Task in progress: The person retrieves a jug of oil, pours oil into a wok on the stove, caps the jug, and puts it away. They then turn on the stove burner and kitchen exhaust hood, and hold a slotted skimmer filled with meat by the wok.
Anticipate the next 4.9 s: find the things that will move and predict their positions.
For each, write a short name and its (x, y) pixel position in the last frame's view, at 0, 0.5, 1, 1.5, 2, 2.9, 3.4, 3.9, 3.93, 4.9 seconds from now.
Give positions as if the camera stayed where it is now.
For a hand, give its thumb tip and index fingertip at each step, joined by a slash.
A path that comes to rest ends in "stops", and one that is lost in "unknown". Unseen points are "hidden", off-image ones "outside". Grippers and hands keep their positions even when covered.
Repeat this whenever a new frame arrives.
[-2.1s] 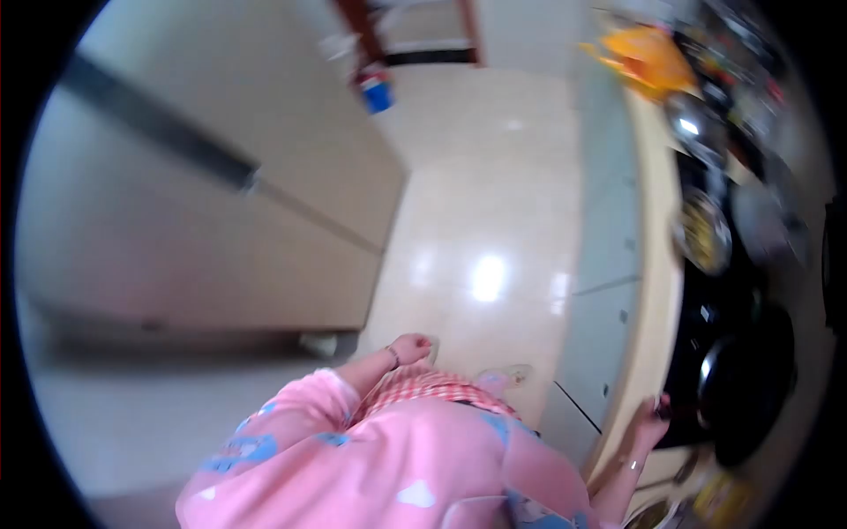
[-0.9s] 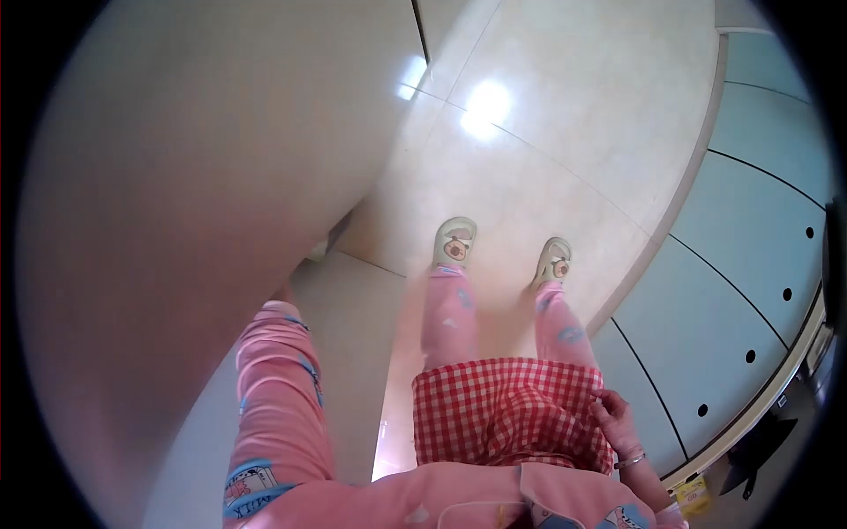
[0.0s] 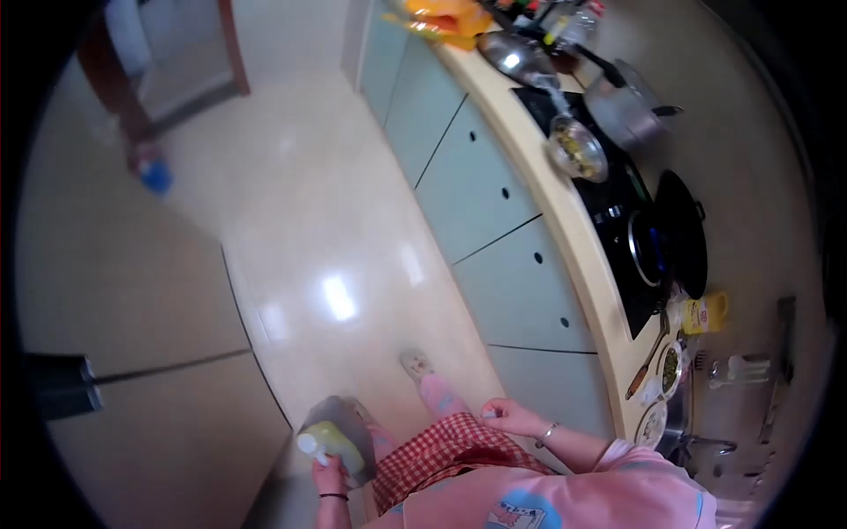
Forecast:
translucent plastic oil jug: (337, 442) (452, 257) (515, 23) (517, 12) outside stops
white jug cap: (307, 443) (437, 197) (533, 21) (540, 16) (551, 8) stops
left hand: (337, 456)/(331, 453) (437, 243)/(418, 234) (516, 12)/(506, 12) (520, 4)/(516, 5) (531, 3)/(526, 1) stops
right hand: (482, 419)/(480, 415) (582, 322)/(574, 323) (549, 164)/(543, 170) (556, 23)/(563, 27) (546, 3)/(556, 12) (547, 9)/(555, 10) (551, 14)/(548, 6) (554, 11)/(555, 3) (558, 9)/(559, 1) (563, 25)/(558, 26)

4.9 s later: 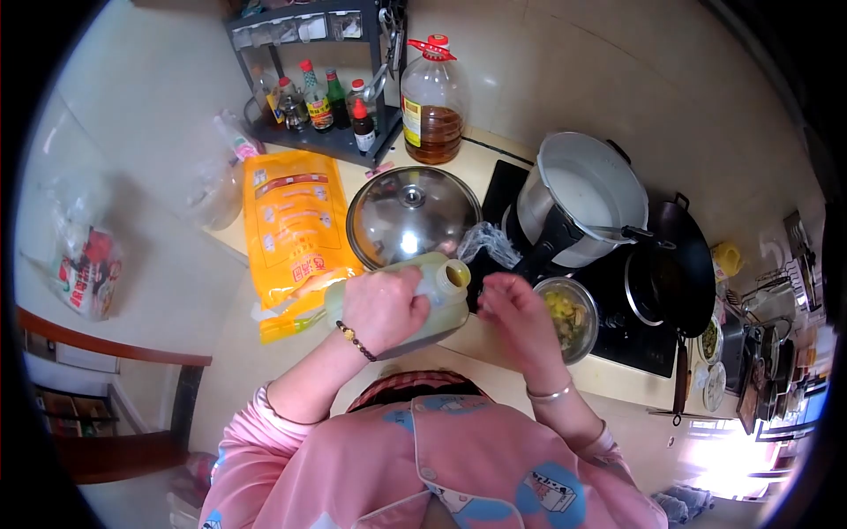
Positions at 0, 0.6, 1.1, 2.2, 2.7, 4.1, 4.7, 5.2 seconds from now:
right hand: (488, 292)/(480, 288) (456, 295)/(454, 273) (473, 295)/(469, 272) (465, 297)/(454, 260) (447, 276)/(457, 243) (461, 286)/(467, 259) (448, 295)/(448, 265) (443, 332)/(427, 319)

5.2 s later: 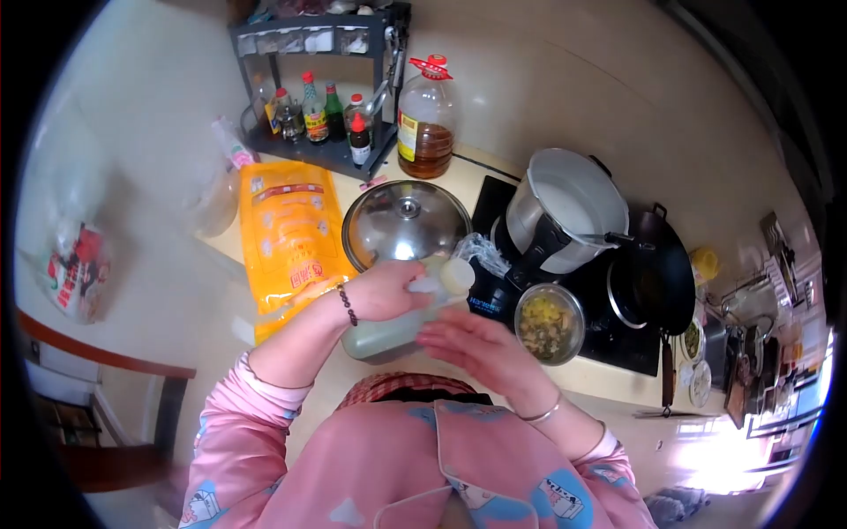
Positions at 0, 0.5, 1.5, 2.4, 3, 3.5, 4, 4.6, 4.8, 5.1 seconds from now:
translucent plastic oil jug: (404, 315) (402, 312) outside outside outside outside outside hidden hidden hidden
white jug cap: (457, 275) (460, 283) outside outside outside outside outside hidden hidden hidden
left hand: (428, 297)/(417, 288) (361, 272)/(363, 266) (457, 503)/(452, 498) (540, 480)/(535, 477) (504, 482)/(501, 480) (504, 479)/(500, 478) (502, 501)/(495, 496) (561, 481)/(552, 477) (580, 477)/(571, 473) (612, 473)/(604, 469)
right hand: (454, 323)/(438, 312) (402, 290)/(402, 283) outside outside outside outside outside (585, 523)/(580, 521) (604, 515)/(601, 513) (632, 498)/(629, 496)

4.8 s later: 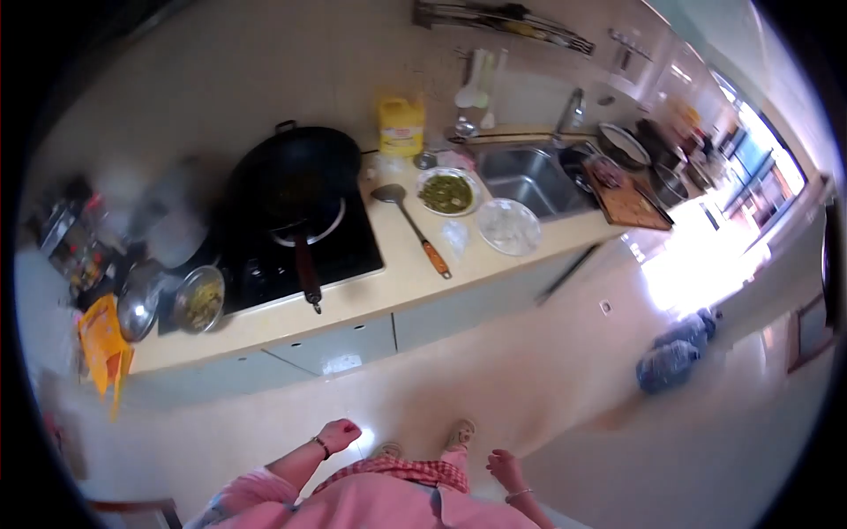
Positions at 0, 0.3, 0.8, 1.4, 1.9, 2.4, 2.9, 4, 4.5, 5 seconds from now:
pink and white dishcloth: (455, 160) (455, 160) (455, 160) (462, 160) (460, 172) (435, 167) (438, 160) stops
left hand: (361, 432)/(356, 430) (400, 412)/(393, 411) (416, 381)/(408, 383) (432, 359)/(425, 366) (476, 365)/(470, 375) (492, 341)/(485, 350) (503, 328)/(495, 339) (479, 400)/(476, 406) (469, 399)/(463, 388) (349, 507)/(351, 484)
right hand: (490, 458)/(492, 455) (524, 418)/(522, 415) (510, 302)/(507, 297) (483, 157)/(488, 155) (473, 160)/(474, 157) (462, 163)/(458, 161) (513, 221)/(503, 211) (533, 325)/(520, 337) (483, 352)/(473, 365) (340, 469)/(340, 473)

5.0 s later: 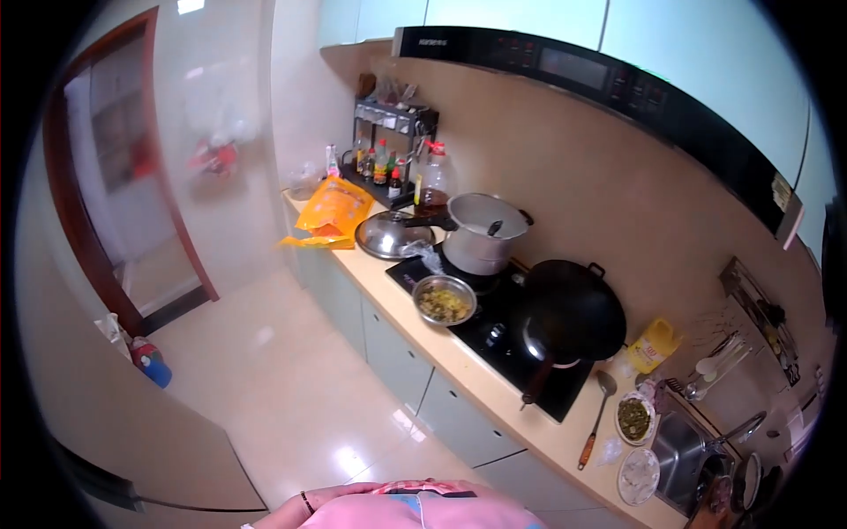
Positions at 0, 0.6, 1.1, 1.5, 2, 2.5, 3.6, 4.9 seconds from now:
left hand: (376, 500)/(389, 492) (357, 456)/(374, 440) (342, 379)/(347, 376) (338, 316)/(343, 316) (353, 337)/(362, 336) (347, 336)/(349, 337) (355, 352)/(355, 356) (527, 377)/(522, 378)
right hand: (433, 487)/(417, 486) (412, 437)/(398, 438) (396, 361)/(396, 362) (367, 317)/(372, 318) (431, 191)/(442, 176) (434, 73)/(434, 37) (532, 396)/(536, 402) (496, 375)/(492, 384)

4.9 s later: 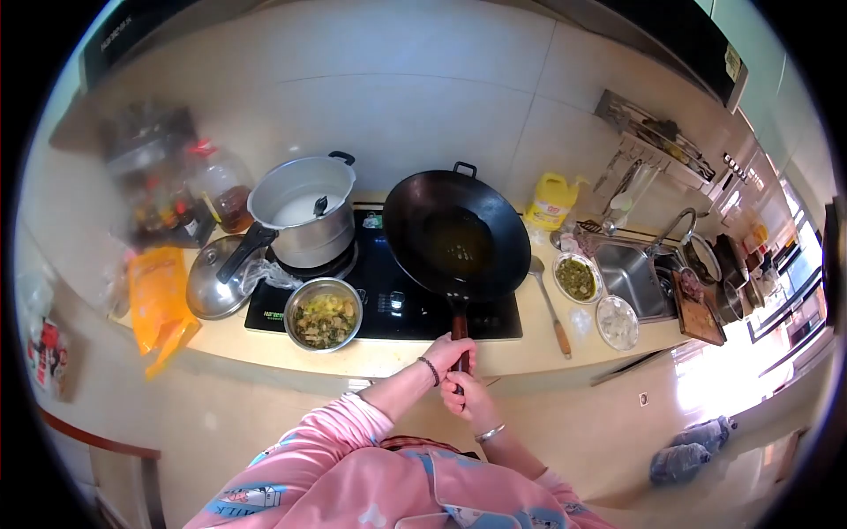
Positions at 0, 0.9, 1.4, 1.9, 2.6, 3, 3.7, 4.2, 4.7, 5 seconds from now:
left hand: (475, 343)/(470, 346) (476, 331)/(473, 340) (477, 328)/(473, 331) (486, 329)/(482, 339) (484, 319)/(481, 327) (475, 332)/(472, 340) (477, 322)/(477, 332) (463, 315)/(459, 330) (369, 433)/(366, 430) (323, 484)/(331, 462)
right hand: (449, 371)/(453, 383) (450, 361)/(454, 364) (450, 358)/(452, 358) (462, 359)/(465, 361) (458, 350)/(461, 350) (452, 362)/(452, 359) (455, 350)/(457, 347) (452, 338)/(444, 346) (442, 399)/(430, 406) (393, 448)/(393, 448)

